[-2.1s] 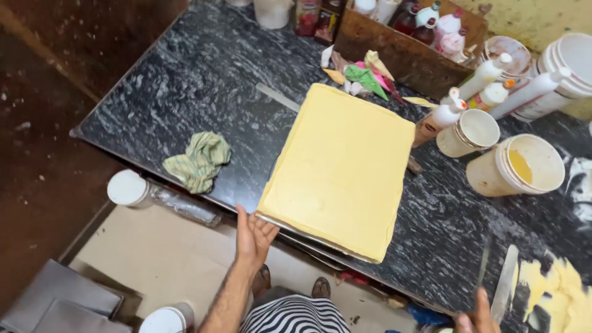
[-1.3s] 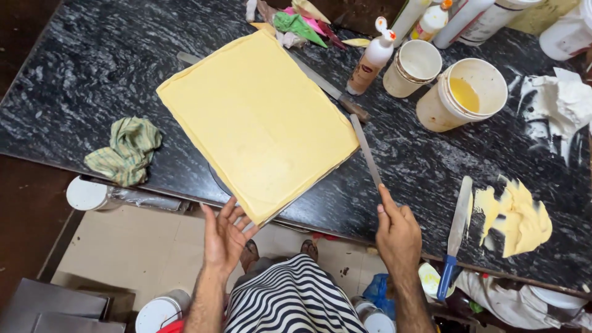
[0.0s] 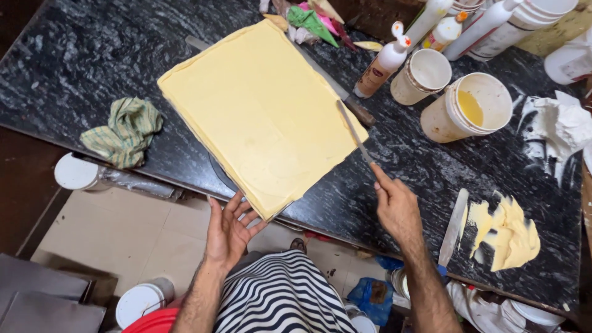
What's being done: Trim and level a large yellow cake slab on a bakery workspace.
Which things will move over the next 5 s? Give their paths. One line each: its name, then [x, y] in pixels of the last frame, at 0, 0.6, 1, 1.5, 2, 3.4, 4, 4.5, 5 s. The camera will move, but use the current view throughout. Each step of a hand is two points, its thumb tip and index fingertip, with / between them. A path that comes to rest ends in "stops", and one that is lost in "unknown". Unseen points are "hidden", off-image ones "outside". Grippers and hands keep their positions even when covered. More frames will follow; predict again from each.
yellow frosted cake slab on board: [263, 118] [260, 116] [259, 123] [253, 130] [256, 128] [266, 129] [271, 132] stops
long black-handled palette knife: [355, 135] [336, 154] [408, 228] [375, 127] [318, 141] [437, 132] [477, 72] [358, 90] [347, 91]
left hand: [211, 200]/[248, 189] [248, 204]/[275, 198] [140, 204]/[195, 186] [154, 204]/[203, 185] [167, 206]/[209, 186] [185, 195]/[216, 178] [185, 196]/[214, 180] stops
right hand: [377, 186]/[373, 164] [369, 223]/[367, 199] [393, 268]/[406, 247] [392, 182]/[392, 159] [346, 194]/[339, 170] [416, 193]/[428, 165] [431, 164]/[450, 135] [385, 154]/[385, 130] [380, 147]/[376, 127]

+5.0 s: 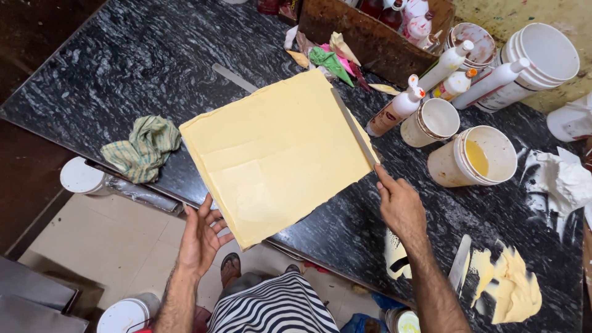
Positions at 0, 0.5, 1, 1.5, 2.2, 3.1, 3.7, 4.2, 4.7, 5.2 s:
yellow frosted cake slab on board: [278, 157] [279, 156] [277, 154] [272, 152] [276, 153] [277, 152] [273, 149] [269, 143] [267, 153] [265, 152]
long black-handled palette knife: [355, 130] [318, 141] [267, 159] [241, 186] [373, 240] [341, 170] [249, 207] [368, 237] [370, 179] [343, 182]
left hand: [187, 208]/[214, 194] [187, 207]/[213, 192] [188, 206]/[215, 191] [181, 205]/[213, 190] [180, 205]/[213, 191] [181, 208]/[213, 192] [185, 208]/[215, 193] [201, 225]/[246, 222] [171, 209]/[225, 200] [182, 217]/[229, 202]
right hand: [380, 185]/[378, 166] [350, 197]/[345, 177] [303, 219]/[298, 196] [283, 260]/[281, 232] [370, 268]/[380, 248] [364, 233]/[361, 208] [298, 268]/[289, 242] [362, 293]/[369, 267] [385, 247]/[387, 224] [367, 242]/[363, 220]

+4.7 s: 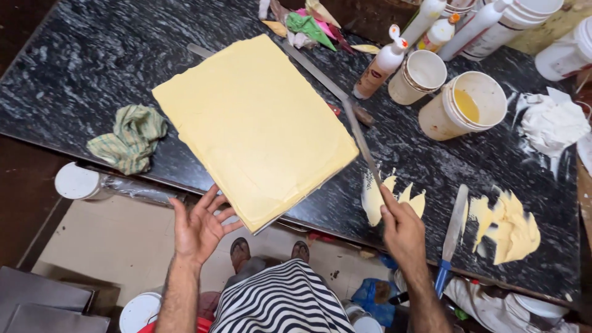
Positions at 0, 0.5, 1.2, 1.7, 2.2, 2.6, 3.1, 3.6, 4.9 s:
yellow frosted cake slab on board: [256, 131] [253, 131] [259, 126] [250, 118] [246, 120] [256, 125] [258, 132] [255, 133] [257, 126]
long black-handled palette knife: [363, 144] [336, 151] [258, 195] [409, 221] [389, 196] [435, 201] [399, 153] [360, 134] [226, 213]
left hand: [168, 199]/[222, 184] [180, 205]/[226, 186] [190, 200]/[233, 184] [198, 194]/[230, 181] [192, 200]/[237, 186] [128, 210]/[180, 184] [165, 199]/[208, 182] [166, 199]/[206, 182] [164, 199]/[210, 180]
right hand: [384, 209]/[384, 187] [366, 206]/[360, 185] [316, 257]/[308, 230] [397, 262]/[405, 249] [386, 248]/[391, 235] [407, 255]/[420, 232] [399, 220]/[406, 196] [380, 188]/[380, 169] [289, 260]/[277, 235]

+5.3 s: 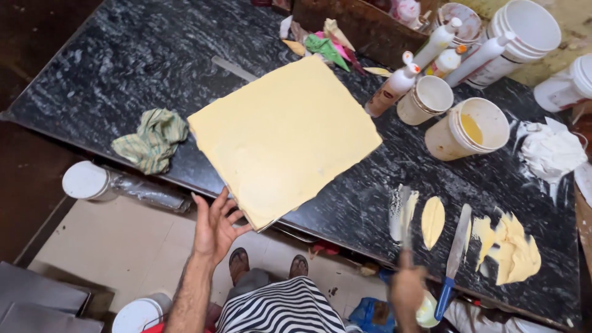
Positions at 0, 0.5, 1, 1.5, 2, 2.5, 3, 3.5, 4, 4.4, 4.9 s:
long black-handled palette knife: [406, 220] [406, 157] [372, 138] [311, 156] [248, 189] [411, 196] [388, 157] [329, 170] [267, 195] [372, 165] [358, 168]
left hand: [195, 199]/[232, 186] [196, 200]/[232, 190] [196, 204]/[232, 190] [198, 205]/[232, 191] [199, 203]/[232, 190] [191, 203]/[231, 188] [193, 200]/[231, 187] [196, 204]/[232, 189] [220, 218]/[252, 201] [186, 222]/[239, 207] [205, 213]/[248, 202]
right hand: [395, 275]/[404, 244] [405, 213]/[412, 193] [390, 190]/[388, 171] [346, 213]/[338, 190] [298, 241]/[285, 216] [398, 248]/[403, 230] [396, 217]/[401, 198] [357, 228]/[354, 205] [316, 257]/[310, 228] [386, 229]/[390, 205] [375, 224]/[374, 202]

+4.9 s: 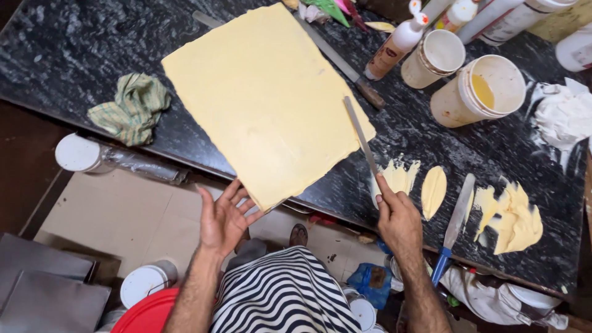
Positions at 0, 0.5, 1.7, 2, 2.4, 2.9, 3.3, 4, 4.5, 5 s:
yellow frosted cake slab on board: [269, 105] [268, 102] [267, 115] [260, 118] [253, 117] [262, 101] [261, 89] [277, 88] [291, 84] [251, 109]
long black-handled palette knife: [362, 138] [265, 190] [362, 137] [242, 145] [256, 149] [315, 201] [429, 189] [412, 170] [412, 178] [300, 136]
left hand: [198, 189]/[245, 175] [209, 193]/[253, 179] [131, 158]/[169, 137] [131, 160]/[169, 135] [125, 156]/[165, 132] [133, 143]/[167, 126] [252, 173]/[293, 166] [226, 175]/[268, 166] [194, 186]/[236, 165] [130, 183]/[183, 153]
right hand: [378, 197]/[378, 174] [313, 243]/[301, 217] [385, 188]/[382, 151] [326, 185]/[294, 167] [342, 170]/[307, 160] [384, 229]/[361, 213] [426, 233]/[435, 217] [410, 229]/[416, 212] [399, 235]/[408, 211] [360, 201]/[346, 178]

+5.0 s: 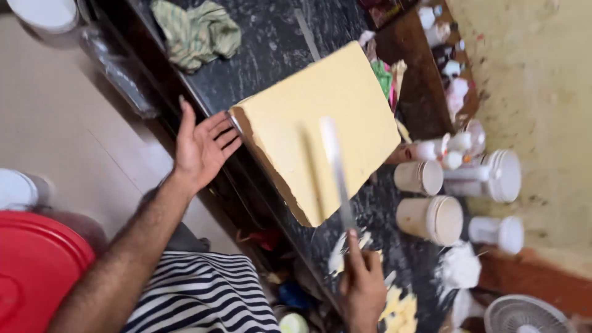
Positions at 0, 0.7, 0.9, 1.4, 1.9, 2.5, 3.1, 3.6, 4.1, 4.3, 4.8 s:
yellow frosted cake slab on board: [317, 130] [297, 137] [307, 132] [334, 129] [350, 142] [316, 151] [311, 146] [329, 140] [335, 147] [337, 150] [302, 149]
long black-handled palette knife: [339, 178] [273, 194] [270, 217] [352, 254] [332, 262] [300, 159] [297, 223] [376, 267] [326, 261] [375, 260] [275, 172]
left hand: [182, 107]/[229, 116] [163, 99]/[215, 109] [170, 93]/[218, 103] [267, 177]/[294, 197] [225, 149]/[262, 159] [193, 99]/[237, 108] [176, 84]/[223, 95] [276, 178]/[299, 197] [244, 178]/[276, 196] [213, 161]/[252, 171] [167, 120]/[219, 123]
right hand: [348, 259]/[354, 234] [325, 259]/[309, 232] [322, 280]/[306, 252] [319, 300]/[336, 280] [320, 303]/[319, 290] [339, 230]/[331, 205] [348, 279]/[330, 254] [339, 308]/[355, 293] [312, 300]/[307, 290] [351, 303]/[356, 290] [322, 240]/[311, 216]

